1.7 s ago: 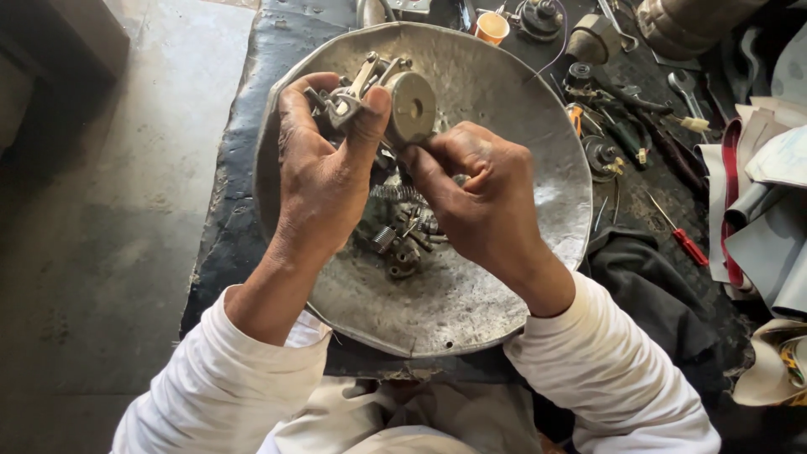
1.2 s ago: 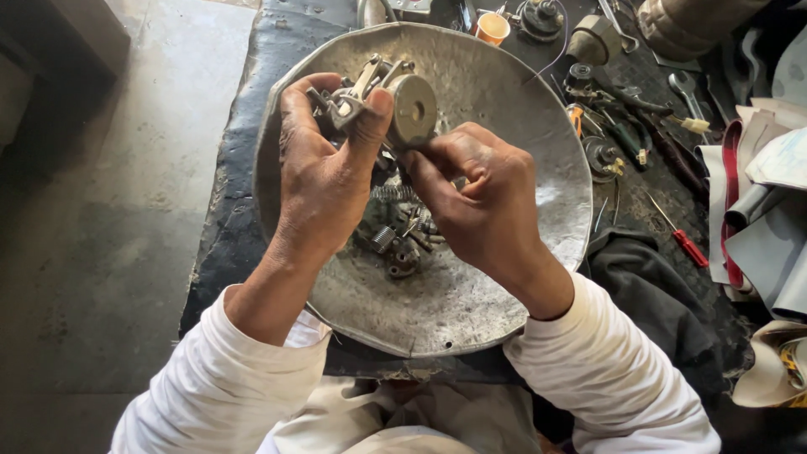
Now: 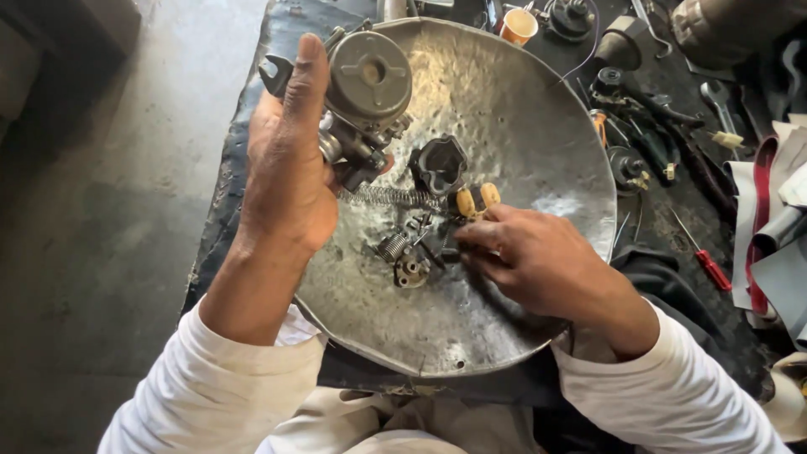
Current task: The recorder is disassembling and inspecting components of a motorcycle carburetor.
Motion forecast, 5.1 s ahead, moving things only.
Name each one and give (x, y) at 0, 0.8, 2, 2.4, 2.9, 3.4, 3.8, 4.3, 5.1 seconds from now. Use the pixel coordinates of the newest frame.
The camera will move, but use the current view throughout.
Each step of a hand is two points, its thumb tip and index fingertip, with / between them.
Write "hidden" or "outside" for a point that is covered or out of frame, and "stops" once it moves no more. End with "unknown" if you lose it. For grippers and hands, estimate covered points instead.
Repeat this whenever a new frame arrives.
metal carburetor body with round cap: (353, 107) (367, 114) (373, 127) (366, 121) (373, 118) (374, 120) (374, 123) (374, 130) (380, 119)
black carburetor float bowl: (440, 165) (440, 165) (440, 165) (444, 170) (461, 145) (445, 156) stops
long orange-handled screwdriver: (600, 127) (600, 127) (600, 127) (600, 127) (600, 127) (600, 127) (600, 127) (600, 127) (624, 218)
left hand: (308, 39)/(342, 44) (330, 55)/(358, 57) (344, 76)/(342, 64) (332, 69)/(346, 64) (338, 72)/(353, 65) (340, 73)/(356, 65) (339, 74)/(351, 64) (345, 77)/(357, 69) (396, 108)/(366, 61)
right hand: (468, 262)/(461, 237) (468, 282)/(441, 249) (492, 203)/(490, 174) (454, 208)/(465, 131) (466, 177)/(489, 118) (485, 246)/(439, 190) (479, 260)/(463, 232) (594, 238)/(603, 215) (644, 286)/(627, 270)

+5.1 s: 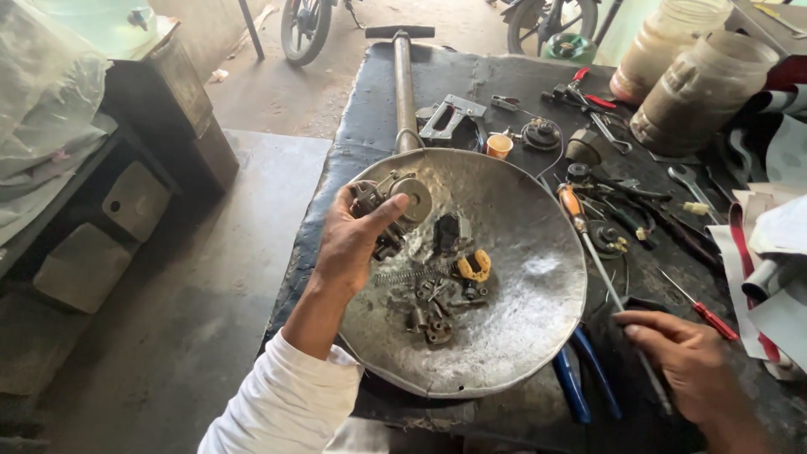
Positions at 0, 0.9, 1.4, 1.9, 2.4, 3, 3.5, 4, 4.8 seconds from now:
metal carburetor body with round cap: (393, 209) (393, 207) (390, 208) (386, 193) (392, 194) (391, 193) (386, 195) (382, 190) (380, 194)
long orange-handled screwdriver: (600, 271) (561, 251) stops
left hand: (401, 201)/(384, 177) (397, 202)/(373, 180) (394, 195)/(378, 181) (400, 192)/(365, 182) (404, 197)/(369, 189) (402, 194)/(367, 186) (395, 195)/(366, 186) (389, 190)/(359, 183) (382, 189)/(357, 180)
right hand: (637, 330)/(622, 319) (429, 295)/(423, 282) (424, 259)/(421, 255) (411, 214)/(412, 225) (412, 218)/(417, 223) (418, 216)/(420, 222) (411, 214)/(416, 221) (408, 212)/(413, 218) (411, 218)/(414, 215)

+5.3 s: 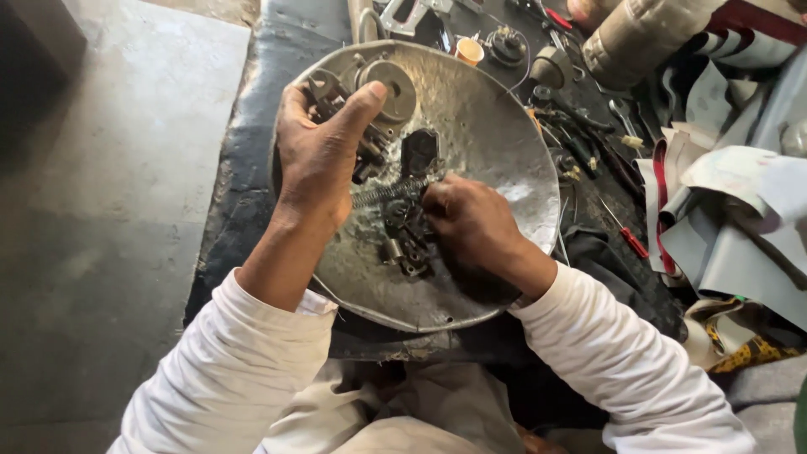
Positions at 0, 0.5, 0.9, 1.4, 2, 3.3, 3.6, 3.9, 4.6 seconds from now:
metal carburetor body with round cap: (369, 107) (370, 112) (364, 101) (374, 111) (380, 107) (382, 98) (380, 94) (382, 94) (395, 95)
left hand: (374, 91)/(339, 70) (340, 64)/(366, 58) (331, 57)/(354, 56) (360, 71)/(364, 72) (367, 75)/(362, 84) (381, 89)/(351, 84) (379, 89)/(348, 82) (373, 83)/(351, 75) (375, 121)/(365, 71)
right hand: (427, 217)/(429, 206) (414, 200)/(415, 191) (416, 213)/(405, 204) (439, 149)/(437, 149) (416, 120)/(413, 106) (417, 120)/(419, 126) (410, 118)/(416, 123) (416, 118)/(419, 124) (427, 112)/(429, 113)

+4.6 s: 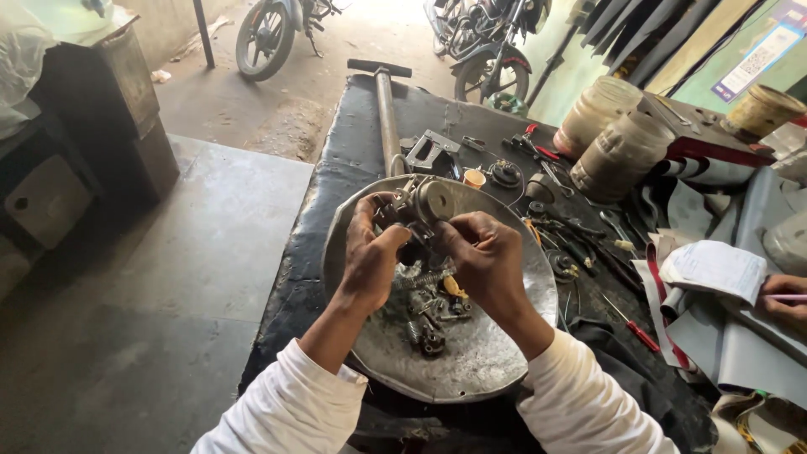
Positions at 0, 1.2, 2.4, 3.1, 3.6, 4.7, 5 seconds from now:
metal carburetor body with round cap: (419, 214) (416, 218) (430, 214) (428, 215) (422, 221) (420, 233) (416, 232)
left hand: (405, 231)/(399, 199) (397, 229)/(394, 201) (411, 239)/(404, 201) (411, 242)/(403, 201) (407, 238)/(399, 204) (406, 221)/(397, 220) (409, 221)/(400, 217)
right hand: (441, 226)/(442, 227) (441, 232)/(440, 230) (449, 243)/(447, 241) (447, 243)/(447, 238) (453, 239)/(448, 248) (433, 242)/(438, 212) (425, 239)/(434, 216)

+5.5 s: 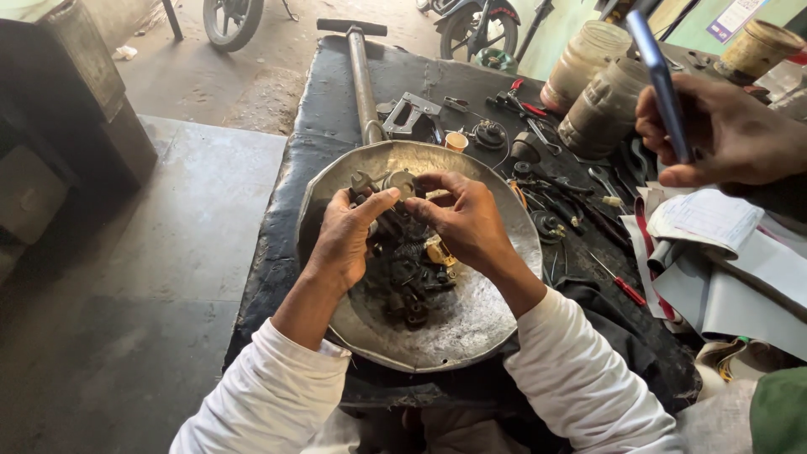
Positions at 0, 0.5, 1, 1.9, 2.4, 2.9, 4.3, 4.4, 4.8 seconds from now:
metal carburetor body with round cap: (391, 202) (400, 209) (408, 240) (417, 245) (414, 245) (412, 242) (408, 238) (409, 241) (412, 243)
left hand: (391, 193)/(379, 186) (399, 202)/(393, 183) (403, 220)/(403, 215) (414, 223)/(415, 222) (413, 224)/(409, 222) (410, 222)/(407, 218) (402, 216)/(411, 224) (405, 222)/(415, 226) (412, 226)/(417, 223)
right hand: (410, 205)/(417, 181) (428, 180)/(421, 175) (443, 210)/(432, 206) (450, 220)/(439, 215) (449, 221)/(437, 217) (456, 205)/(446, 206) (474, 214)/(466, 210) (465, 215)/(458, 213) (449, 220)/(440, 219)

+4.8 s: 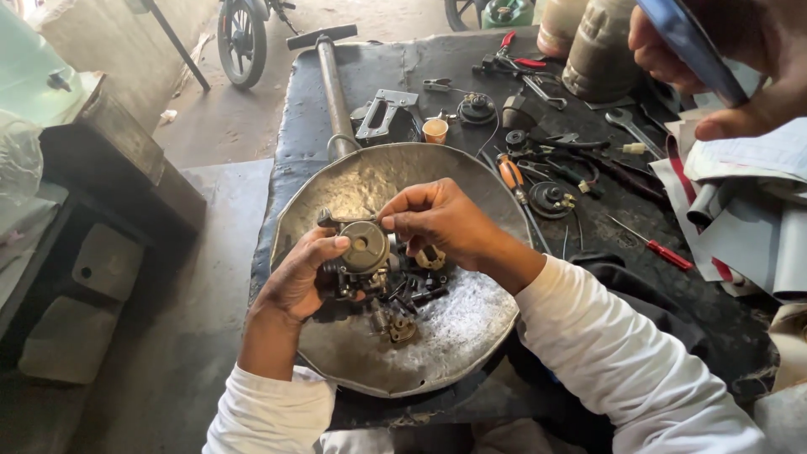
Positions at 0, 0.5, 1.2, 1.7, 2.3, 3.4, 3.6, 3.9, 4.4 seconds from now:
metal carburetor body with round cap: (357, 256) (356, 253) (338, 249) (343, 233) (334, 228) (327, 222) stops
long orange-handled screwdriver: (531, 221) (531, 221) (531, 221) (592, 254) (444, 166) (406, 70) (402, 66) (384, 41) (354, 42)
left hand: (343, 241)/(366, 231) (341, 237)/(360, 222) (325, 233)/(343, 222) (327, 216)/(345, 209) (323, 210)/(331, 206) (320, 207)/(314, 200) stops
right hand: (388, 222)/(383, 222) (377, 214)/(382, 214) (595, 232)/(594, 230) (593, 227)/(589, 243) (443, 185)/(442, 173) (389, 116)/(395, 103) (384, 117)/(391, 103) (361, 113)/(373, 97) (340, 108)/(351, 102)

